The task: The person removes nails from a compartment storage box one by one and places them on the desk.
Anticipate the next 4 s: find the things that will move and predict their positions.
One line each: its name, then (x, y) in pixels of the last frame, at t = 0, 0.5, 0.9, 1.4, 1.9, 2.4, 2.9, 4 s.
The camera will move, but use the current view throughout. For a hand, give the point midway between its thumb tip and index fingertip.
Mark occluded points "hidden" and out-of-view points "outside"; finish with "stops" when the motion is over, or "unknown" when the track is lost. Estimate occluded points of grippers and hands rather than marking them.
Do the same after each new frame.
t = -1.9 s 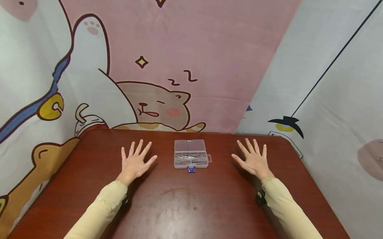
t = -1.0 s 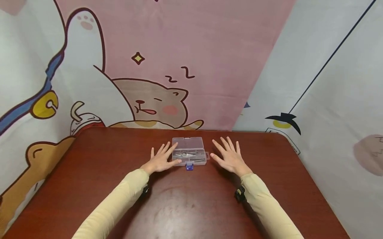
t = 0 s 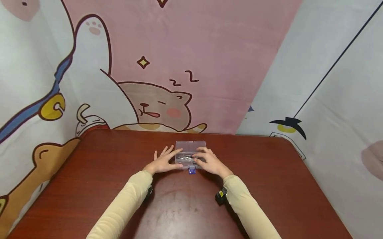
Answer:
right hand: (198, 159) (198, 158) (196, 159) (196, 159) (197, 160) (197, 159) (199, 156) (206, 153)

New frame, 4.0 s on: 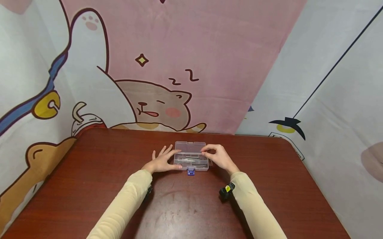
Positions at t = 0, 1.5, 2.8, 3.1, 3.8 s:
thin silver nail: (197, 153) (225, 146) (240, 156) (242, 157) (242, 157)
right hand: (205, 153) (229, 146) (243, 154) (243, 150) (224, 151)

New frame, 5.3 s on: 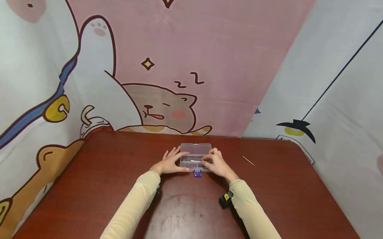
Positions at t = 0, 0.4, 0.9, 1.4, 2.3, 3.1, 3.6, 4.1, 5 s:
thin silver nail: hidden hidden (199, 159) (203, 156) (214, 153) (230, 151) (241, 152) (249, 155) (250, 159)
right hand: (206, 163) (206, 162) (208, 161) (212, 157) (224, 154) (240, 153) (251, 154) (258, 157) (260, 164)

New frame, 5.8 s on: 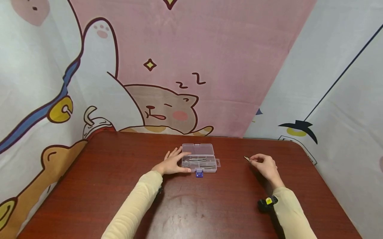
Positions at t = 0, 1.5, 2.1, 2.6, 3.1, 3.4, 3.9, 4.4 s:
right hand: (255, 161) (215, 159) (207, 162) (207, 163) (206, 164) stops

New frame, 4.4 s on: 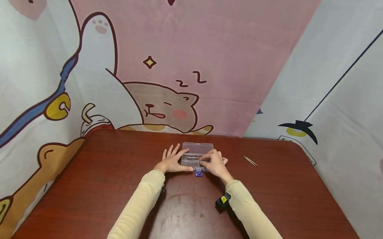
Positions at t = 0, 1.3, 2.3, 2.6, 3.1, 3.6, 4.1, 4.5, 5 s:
thin silver nail: (195, 159) (208, 158) (220, 159) (223, 159) (234, 160) (242, 161) (230, 167) stops
right hand: (204, 163) (218, 161) (236, 159) (243, 160) (254, 161) (261, 164) (261, 165) (254, 164) (240, 163)

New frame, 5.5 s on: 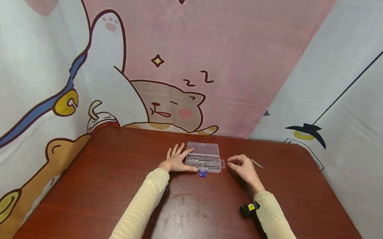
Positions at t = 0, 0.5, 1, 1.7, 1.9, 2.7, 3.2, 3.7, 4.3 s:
thin silver nail: hidden hidden hidden hidden hidden (199, 159) (206, 160) (215, 160) (227, 159)
right hand: (233, 163) (218, 160) (210, 159) (211, 161) (210, 163) (210, 162) (217, 162) (226, 163) (239, 161)

